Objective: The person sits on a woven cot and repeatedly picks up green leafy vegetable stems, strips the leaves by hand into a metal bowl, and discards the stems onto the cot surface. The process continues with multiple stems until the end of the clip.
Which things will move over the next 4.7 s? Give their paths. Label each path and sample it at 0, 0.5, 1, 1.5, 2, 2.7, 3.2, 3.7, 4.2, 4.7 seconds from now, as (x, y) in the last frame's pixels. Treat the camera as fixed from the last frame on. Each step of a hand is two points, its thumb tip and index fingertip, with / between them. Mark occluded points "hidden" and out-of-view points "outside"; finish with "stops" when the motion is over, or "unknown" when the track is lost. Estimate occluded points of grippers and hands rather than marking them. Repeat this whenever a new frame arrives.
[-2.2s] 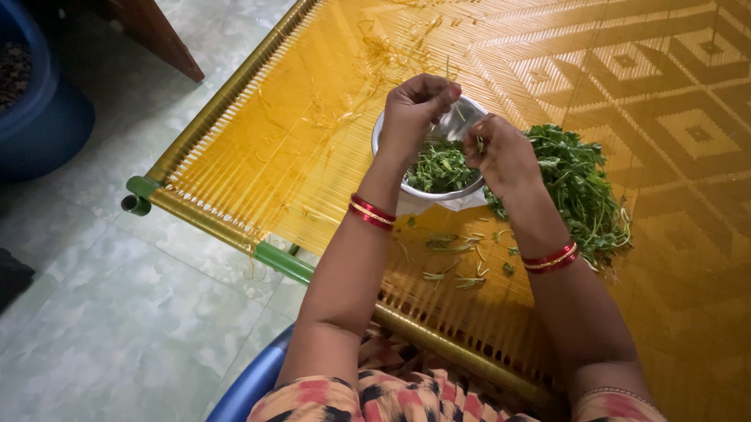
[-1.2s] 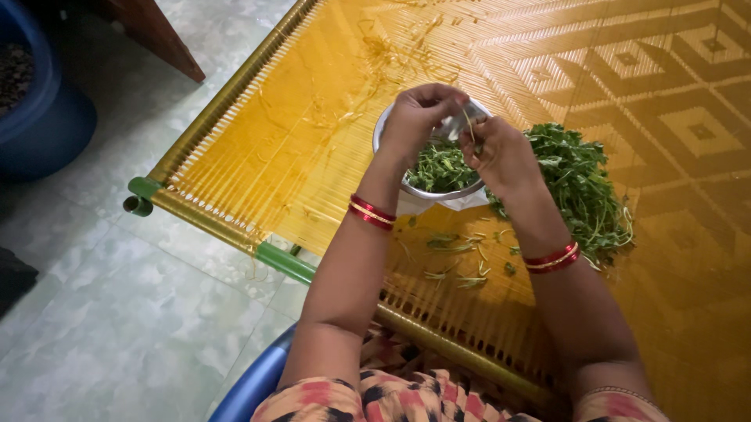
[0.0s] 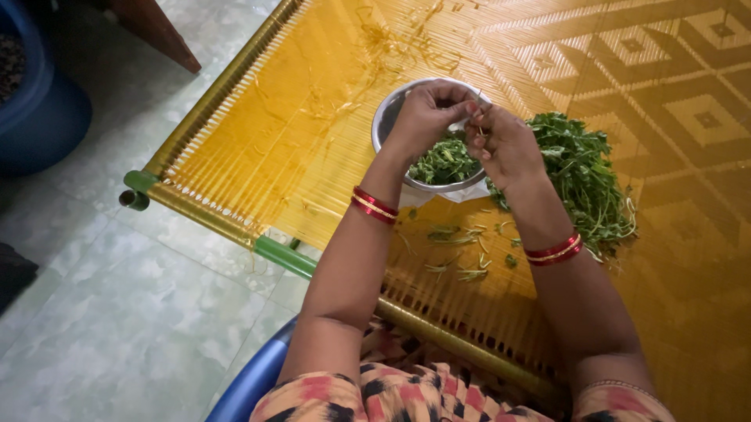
leafy green sprig: hidden hidden hidden hidden hidden (521, 105) (525, 124) (554, 126) (528, 125) (499, 99)
left hand: (471, 105)/(475, 104) (464, 117)/(458, 115) (449, 210)/(454, 206) (528, 221)/(523, 216) (550, 209)/(550, 209) (517, 83)/(517, 85) (519, 105)/(522, 103) (535, 132)/(537, 128) (528, 124)/(531, 120) (487, 90)/(494, 89)
right hand: (481, 116)/(478, 115) (480, 108)/(467, 109) (529, 96)/(510, 99) (685, 62)/(664, 65) (666, 72)/(647, 69) (596, 81)/(582, 82) (567, 108)/(561, 111) (596, 99)/(587, 105) (532, 105)/(528, 107) (537, 77)/(506, 85)

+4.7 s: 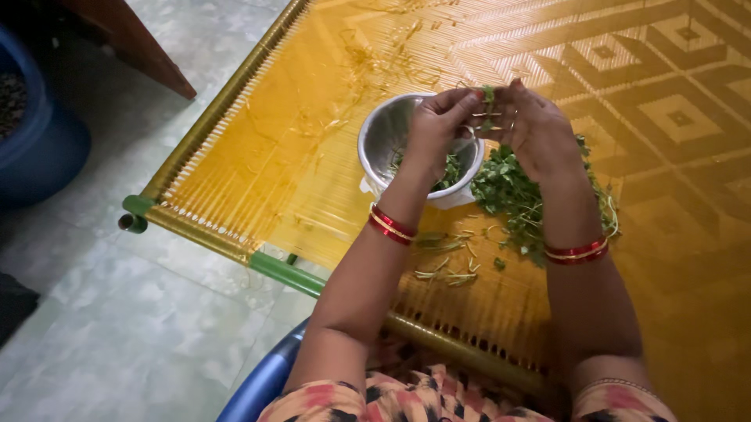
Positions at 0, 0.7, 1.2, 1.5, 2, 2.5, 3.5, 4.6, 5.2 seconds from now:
leafy green sprig: (485, 105) (464, 106) (455, 104) (449, 108) (438, 103) (425, 105) (431, 116) stops
left hand: (473, 97)/(479, 96) (462, 89)/(466, 87) (446, 78)/(452, 77) (447, 78)/(450, 84) (436, 77)/(439, 80) (422, 84)/(426, 87) (434, 106)/(436, 105) (437, 105)/(443, 105) (427, 102)/(432, 101)
right hand: (518, 83)/(490, 92) (478, 111)/(471, 105) (465, 116)/(462, 116) (458, 123)/(456, 121) (468, 123)/(463, 126) (481, 115)/(477, 117) (451, 136)/(448, 132) (459, 129)/(452, 129) (478, 116)/(473, 119)

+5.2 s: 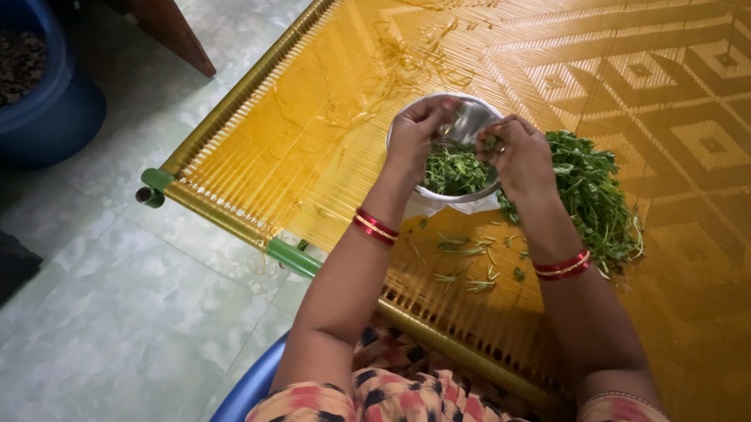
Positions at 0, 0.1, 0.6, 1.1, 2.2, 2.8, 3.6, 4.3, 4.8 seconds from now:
leafy green sprig: (453, 118) (463, 123) (473, 128) (458, 115) (467, 120) (446, 155) hidden hidden hidden
leafy green sprig: hidden hidden hidden hidden hidden hidden hidden (557, 189) (497, 132)
left hand: (449, 106)/(455, 106) (459, 113)/(464, 113) (468, 121)/(473, 119) (455, 110)/(459, 109) (476, 129)/(478, 128) (467, 192)/(467, 188) (513, 227)/(508, 216) (558, 194)/(550, 191) (503, 111)/(505, 114)
right hand: (501, 125)/(495, 128) (502, 123)/(486, 130) (487, 131)/(483, 134) (503, 124)/(495, 131) (486, 135)/(478, 133) (488, 142)/(493, 136) (622, 95)/(589, 104) (614, 103)/(600, 102) (543, 114)/(529, 120)

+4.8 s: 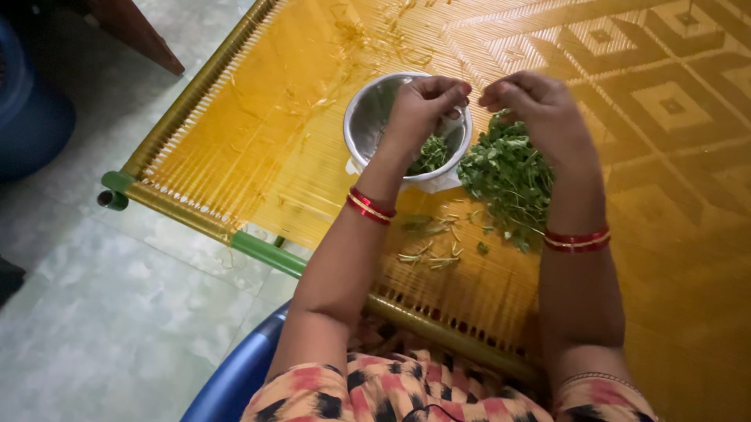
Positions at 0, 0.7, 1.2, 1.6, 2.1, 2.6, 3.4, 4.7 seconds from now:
leafy green sprig: (461, 109) (435, 102) (452, 100) hidden hidden hidden hidden hidden
leafy green sprig: hidden hidden hidden hidden hidden (535, 175) (478, 89) (403, 57)
left hand: (464, 88)/(468, 91) (435, 66)/(440, 73) (443, 69)/(447, 74) (435, 192)/(433, 188) (511, 189)/(528, 189) (522, 206)/(532, 198) (470, 82)/(473, 82) (401, 48)/(403, 50)
right hand: (503, 87)/(490, 95) (449, 120)/(445, 115) (471, 100)/(464, 105) (467, 94)/(457, 90) (575, 60)/(557, 62) (598, 59)/(581, 58) (538, 73)/(519, 74) (453, 114)/(445, 111)

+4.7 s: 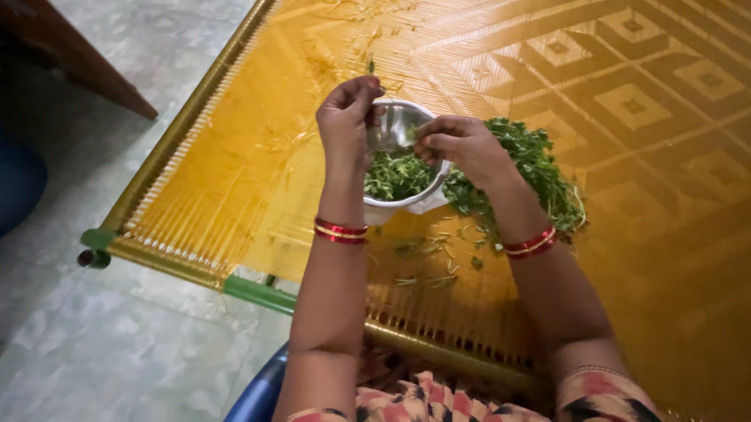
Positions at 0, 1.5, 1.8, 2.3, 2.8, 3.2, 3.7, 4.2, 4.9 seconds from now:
leafy green sprig: (374, 89) (397, 98) (400, 100) (396, 99) (374, 90) (386, 94) (416, 101) (423, 99) (440, 203)
left hand: (372, 82)/(374, 83) (393, 89)/(395, 90) (394, 91)/(395, 92) (391, 88)/(392, 92) (374, 83)/(375, 84) (385, 87)/(388, 87) (414, 97)/(413, 99) (421, 97)/(419, 95) (441, 199)/(442, 195)
right hand: (429, 138)/(420, 135) (436, 131)/(427, 123) (422, 132)/(415, 126) (420, 131)/(415, 132) (435, 125)/(429, 129) (433, 132)/(431, 132) (431, 119)/(429, 117) (456, 114)/(452, 114) (481, 99)/(469, 104)

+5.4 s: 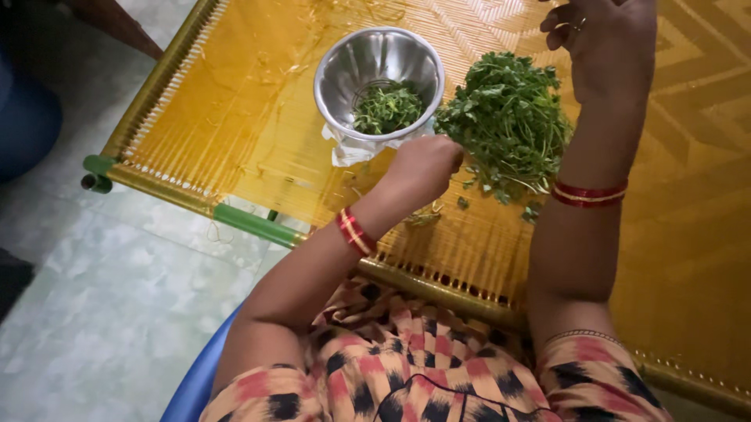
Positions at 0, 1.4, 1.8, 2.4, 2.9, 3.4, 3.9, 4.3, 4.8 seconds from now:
leafy green sprig: hidden (479, 91) (407, 42) (392, 44) (379, 35) (397, 36) (392, 33) (388, 28) (398, 29)
left hand: (445, 166)/(448, 169) (464, 94)/(461, 97) (399, 30)/(400, 35) (390, 23)/(387, 24) (371, 16)/(364, 12) (395, 31)/(388, 18) (388, 27)/(379, 14) (382, 20)/(373, 3) (397, 38)/(399, 25)
right hand: outside outside (425, 41)/(419, 39) (395, 52)/(394, 51) (400, 51)/(397, 56) (415, 44)/(397, 49) (408, 48)/(404, 53) (428, 43)/(419, 56) (412, 43)/(401, 52)

